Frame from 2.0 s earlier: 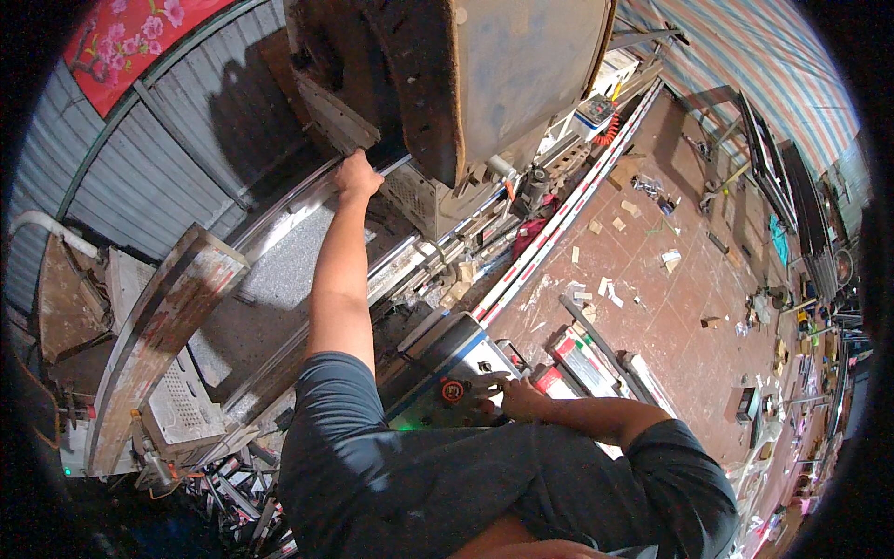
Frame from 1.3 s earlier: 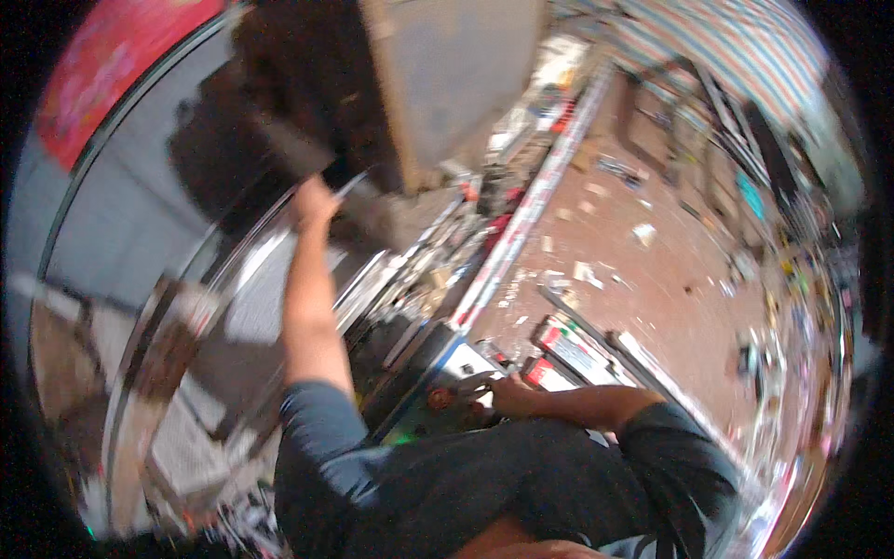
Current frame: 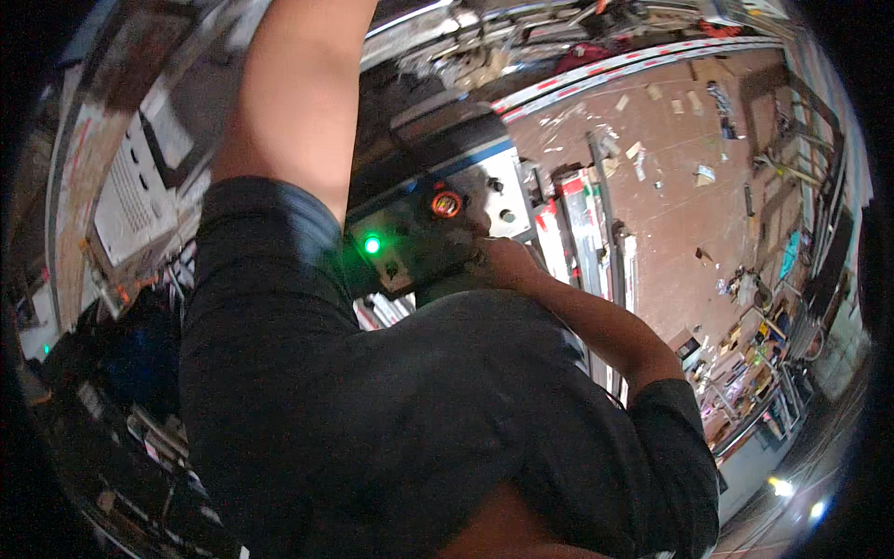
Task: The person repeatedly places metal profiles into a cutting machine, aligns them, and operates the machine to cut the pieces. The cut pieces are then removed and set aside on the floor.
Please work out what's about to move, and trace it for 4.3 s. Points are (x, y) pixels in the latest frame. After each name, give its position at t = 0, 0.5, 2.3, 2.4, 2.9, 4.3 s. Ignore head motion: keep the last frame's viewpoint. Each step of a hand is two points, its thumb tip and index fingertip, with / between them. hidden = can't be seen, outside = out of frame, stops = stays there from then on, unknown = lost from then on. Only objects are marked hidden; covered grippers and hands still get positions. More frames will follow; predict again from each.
dark metal profile length: hidden hidden outside outside (461, 79) (738, 89)
small cut metal piece: hidden hidden outside outside outside (712, 187)
left hand: outside outside outside outside (490, 153)/(465, 137) (745, 88)/(737, 96)
right hand: (470, 266)/(477, 253) (414, 280)/(418, 277) outside outside outside (716, 186)/(710, 184)

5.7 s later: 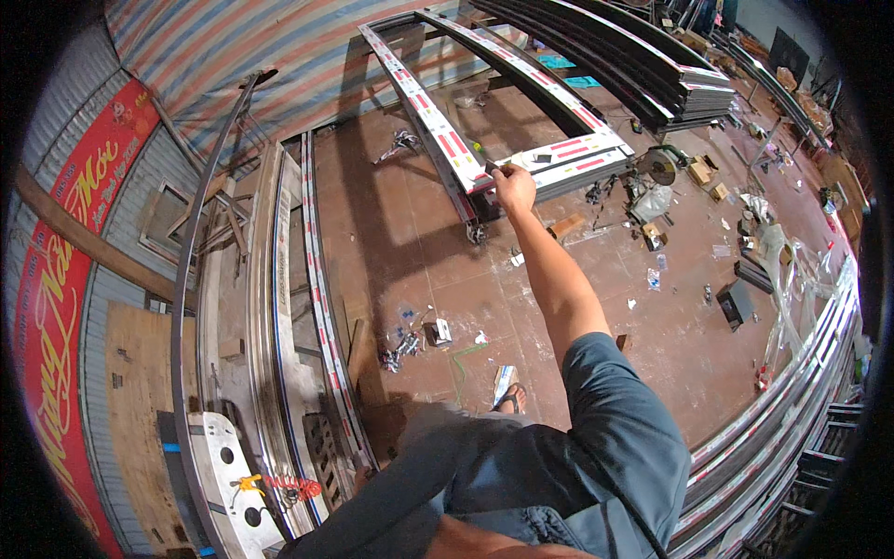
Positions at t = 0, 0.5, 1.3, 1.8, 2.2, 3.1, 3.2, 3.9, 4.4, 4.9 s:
dark metal profile length: hidden (404, 333) (433, 414) (435, 431) (492, 474) outside outside outside hidden hidden
small cut metal piece: (493, 169) (526, 353) hidden hidden hidden hidden hidden hidden outside outside
left hand: (377, 461)/(376, 466) (394, 344)/(389, 348) (411, 411)/(427, 392) (416, 437)/(425, 417) (479, 472)/(486, 455) outside outside outside unknown
right hand: (495, 172)/(501, 173) (518, 352)/(524, 351) (492, 461)/(492, 468) (506, 463)/(506, 467) (467, 510)/(470, 517) outside outside outside outside unknown

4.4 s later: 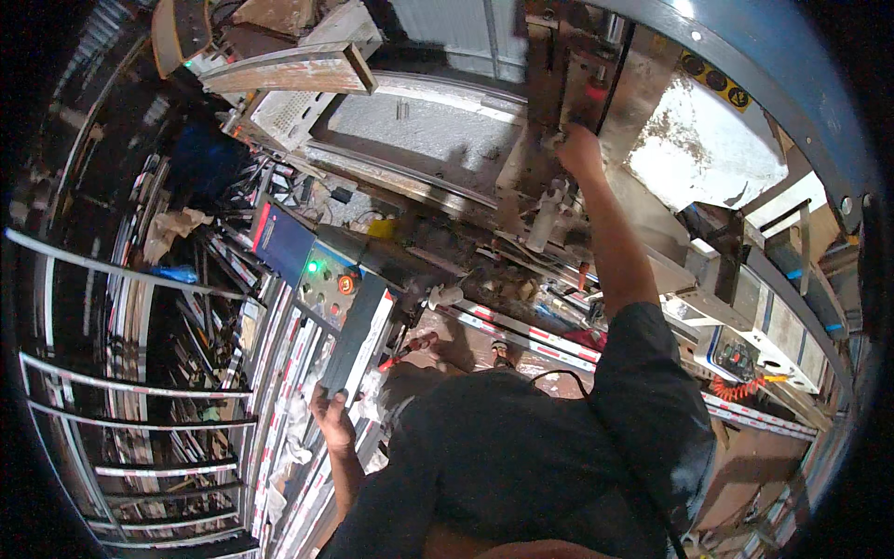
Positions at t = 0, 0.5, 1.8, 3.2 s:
dark metal profile length: (355, 344) (352, 203) (515, 140) (510, 130)
small cut metal piece: (555, 140) (517, 158) (605, 160) (605, 165)
left hand: (337, 396)/(324, 382) (317, 241)/(311, 219) (472, 136)/(481, 108) (467, 133)/(472, 106)
right hand: (555, 143)/(562, 126) (494, 174)/(520, 165) (601, 166)/(613, 171) (598, 164)/(610, 173)

